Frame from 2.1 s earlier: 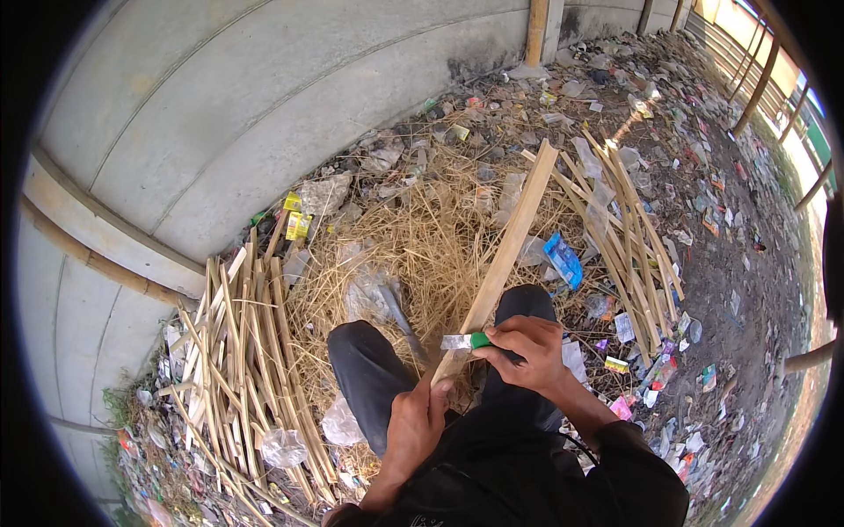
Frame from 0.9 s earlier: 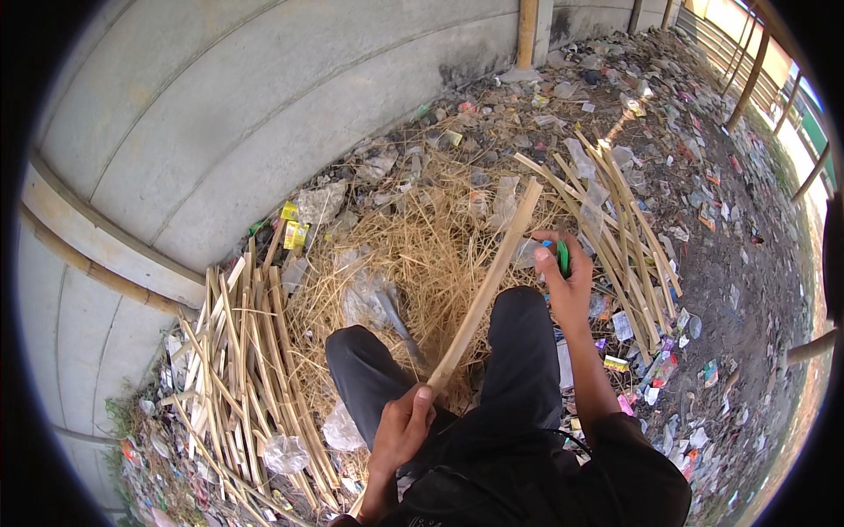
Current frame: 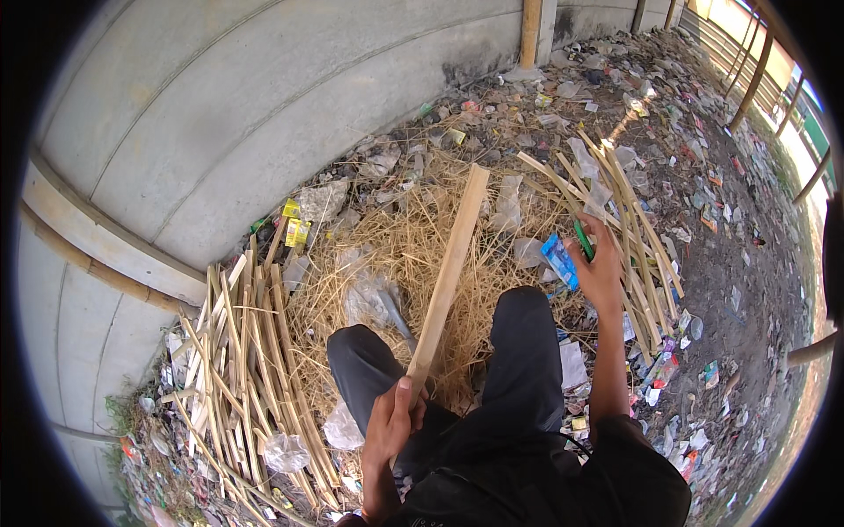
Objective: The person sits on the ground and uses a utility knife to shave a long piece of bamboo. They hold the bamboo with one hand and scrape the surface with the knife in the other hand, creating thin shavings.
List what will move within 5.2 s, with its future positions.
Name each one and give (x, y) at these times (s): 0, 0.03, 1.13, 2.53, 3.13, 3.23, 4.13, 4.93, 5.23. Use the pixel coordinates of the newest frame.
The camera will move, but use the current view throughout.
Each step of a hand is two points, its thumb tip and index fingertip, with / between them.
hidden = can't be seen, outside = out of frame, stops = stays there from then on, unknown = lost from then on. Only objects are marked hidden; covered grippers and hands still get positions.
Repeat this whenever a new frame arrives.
long flat bamboo strip: (434, 323) (434, 320) (482, 284) (474, 293) (464, 330) (463, 312) (471, 305) (459, 351) (438, 346)
green-handled utility knife: (582, 236) (579, 239) (469, 348) (469, 349) (517, 293) (493, 323) (476, 331) (548, 218) (553, 217)
left hand: (401, 378)/(424, 399) (401, 376)/(425, 398) (439, 365)/(453, 380) (445, 373)/(439, 372) (441, 388)/(434, 397) (440, 383)/(431, 389) (443, 380)/(427, 378) (430, 406)/(420, 406) (411, 391)/(423, 408)
right hand: (574, 239)/(583, 216) (571, 240)/(580, 218) (463, 361)/(480, 340) (464, 362)/(478, 345) (509, 301)/(524, 292) (485, 335)/(501, 322) (473, 343)/(490, 330) (542, 221)/(555, 220) (547, 222)/(559, 223)

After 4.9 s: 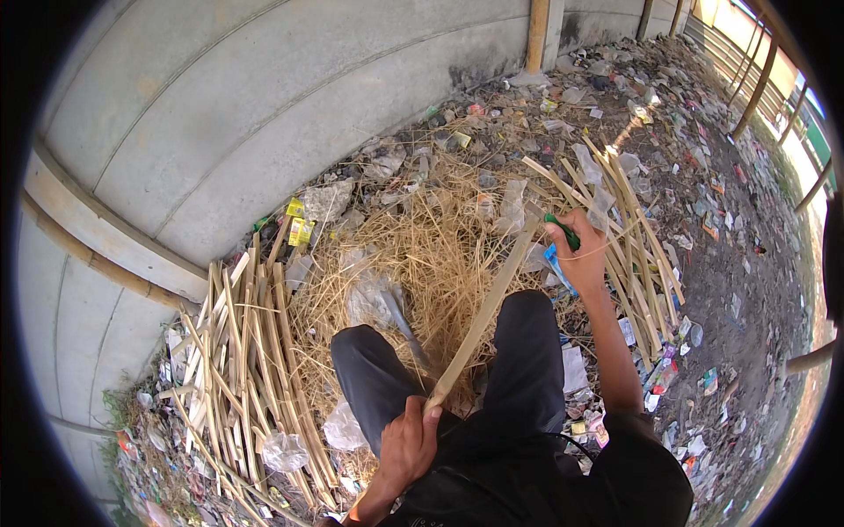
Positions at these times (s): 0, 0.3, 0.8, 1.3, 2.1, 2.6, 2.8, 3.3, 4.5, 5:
long flat bamboo strip: (463, 353) (443, 348) (465, 300) (468, 305) (466, 349) (448, 335) (446, 350) (441, 304) (477, 294) (477, 293)
green-handled utility knife: (554, 223) (559, 222) (462, 351) (468, 345) (538, 262) (520, 283) (515, 285) (488, 321) (466, 348) (467, 347)
left hand: (434, 407)/(423, 408) (415, 392)/(426, 409) (434, 373)/(439, 378) (438, 379)/(438, 377) (433, 396)/(441, 413) (426, 378)/(434, 392) (426, 377)/(425, 386) (415, 362)/(437, 382) (442, 368)/(450, 386) (441, 372)/(449, 379)
right hand: (548, 225)/(561, 225) (553, 227)/(565, 228) (456, 365)/(473, 348) (464, 354)/(483, 339) (535, 266)/(544, 261) (520, 290)/(536, 266) (513, 292)/(533, 265) (483, 331)/(498, 316) (462, 361)/(477, 346) (465, 358)/(479, 343)

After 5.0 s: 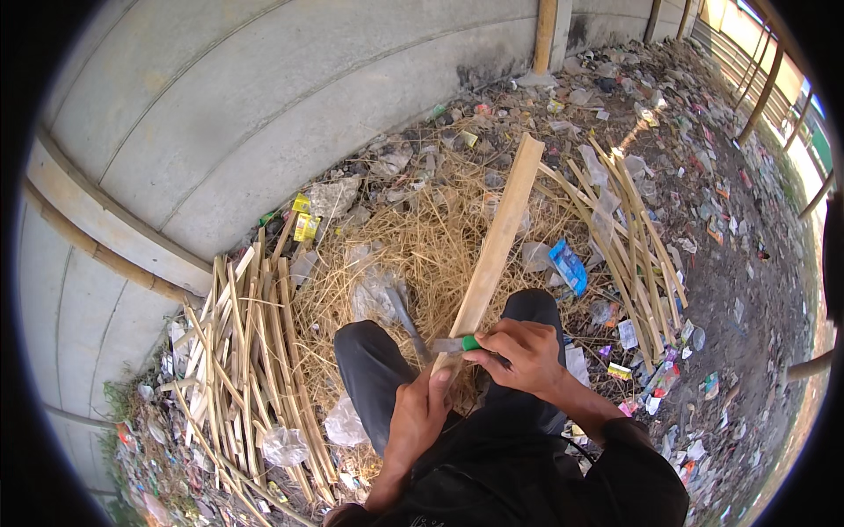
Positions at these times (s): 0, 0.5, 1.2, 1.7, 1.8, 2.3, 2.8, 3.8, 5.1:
long flat bamboo strip: (481, 290) (472, 302) (481, 292) (474, 324) (472, 335) (456, 345) (442, 347) (476, 285) (480, 294)
green-handled utility knife: (471, 343) (484, 334) (468, 347) (504, 296) (519, 275) (521, 246) (557, 236) (465, 345) (465, 362)
left hand: (444, 367)/(451, 375) (440, 372)/(445, 386) (445, 369)/(443, 369) (440, 381)/(438, 393) (441, 390)/(438, 390) (425, 392)/(424, 402) (421, 385)/(434, 404) (446, 367)/(443, 364) (451, 376)/(444, 369)
right hand: (468, 354)/(482, 339) (476, 347)/(493, 331) (464, 361)/(478, 345) (496, 307)/(513, 297) (511, 285)/(527, 277) (514, 252)/(530, 249) (553, 238)/(560, 236) (462, 358)/(472, 338) (462, 374)/(473, 357)

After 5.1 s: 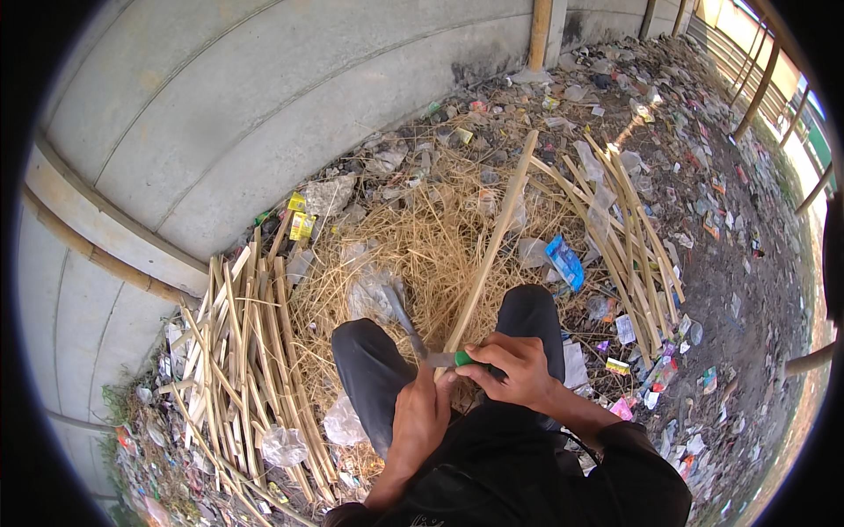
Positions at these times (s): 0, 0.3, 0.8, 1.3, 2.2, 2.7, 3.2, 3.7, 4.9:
long flat bamboo strip: (477, 290) (479, 293) (473, 327) (473, 303) (456, 348) (455, 353) (468, 324) (477, 324) (467, 307)
green-handled utility knife: (463, 358) (467, 353) (505, 307) (482, 326) (523, 249) (562, 229) (532, 277) (537, 280) (464, 355)
left hand: (449, 373)/(443, 366) (448, 373)/(446, 372) (444, 387)/(445, 400) (445, 377)/(442, 377) (429, 396)/(428, 406) (429, 393)/(440, 417) (432, 372)/(454, 397) (441, 366)/(455, 402) (462, 366)/(455, 369)
right hand: (461, 371)/(471, 353) (461, 367)/(474, 348) (499, 318)/(512, 304) (475, 342)/(487, 328) (512, 259)/(526, 253) (553, 222)/(553, 219) (509, 277)/(503, 278) (509, 282)/(509, 278) (469, 367)/(473, 352)

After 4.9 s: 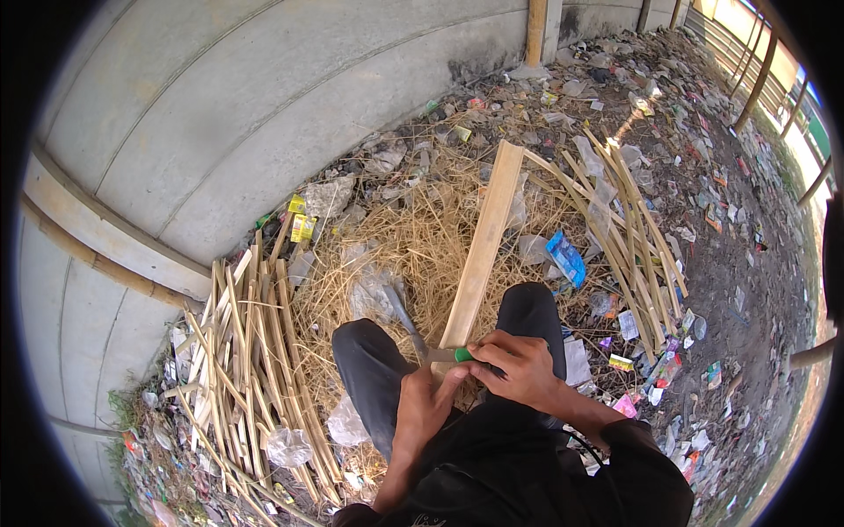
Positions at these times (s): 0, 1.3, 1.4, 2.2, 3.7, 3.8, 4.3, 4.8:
long flat bamboo strip: (466, 306) (464, 332) (464, 332) (442, 359) (457, 322) stops
green-handled utility knife: (463, 354) (502, 294) (502, 294) (559, 209) (469, 320) stops
left hand: (461, 365)/(455, 368) (438, 366)/(442, 396) (437, 365)/(440, 396) (421, 387)/(427, 415) (437, 357)/(439, 385) (437, 358)/(439, 385) stops
right hand: (467, 366)/(472, 351) (496, 304)/(512, 295) (496, 304)/(512, 294) (555, 213)/(565, 212) (465, 333)/(479, 321) (465, 333)/(479, 321) (465, 333)/(478, 319) (468, 326)/(479, 312)

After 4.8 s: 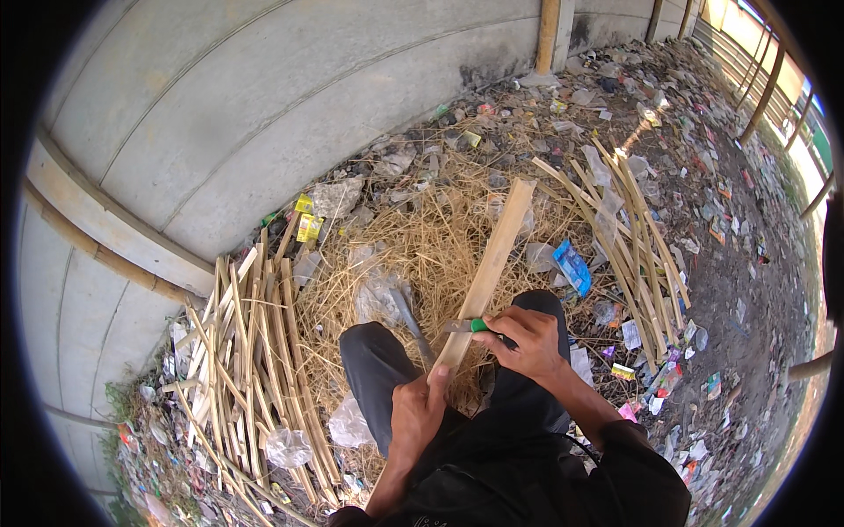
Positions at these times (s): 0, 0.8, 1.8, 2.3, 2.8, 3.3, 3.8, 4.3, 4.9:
long flat bamboo strip: (464, 331) (430, 364) (477, 331) (479, 331) (474, 330) (470, 326) (471, 329) (461, 360) (454, 340)
green-handled utility knife: (479, 325) (581, 226) (527, 295) (524, 300) (480, 355) (475, 352) (488, 335) (538, 250) (470, 341)
left hand: (441, 367)/(443, 391) (411, 390)/(422, 425) (447, 362)/(464, 376) (469, 380)/(477, 387) (481, 379)/(473, 375) (459, 358)/(463, 373) (457, 364)/(460, 375) (447, 388)/(448, 405) (444, 370)/(445, 382)
right hand: (479, 333)/(490, 319) (568, 218)/(577, 220) (500, 302)/(505, 313) (505, 307)/(509, 294) (477, 368)/(489, 350) (474, 364)/(486, 351) (484, 347)/(500, 333) (539, 250)/(553, 247) (467, 354)/(480, 339)

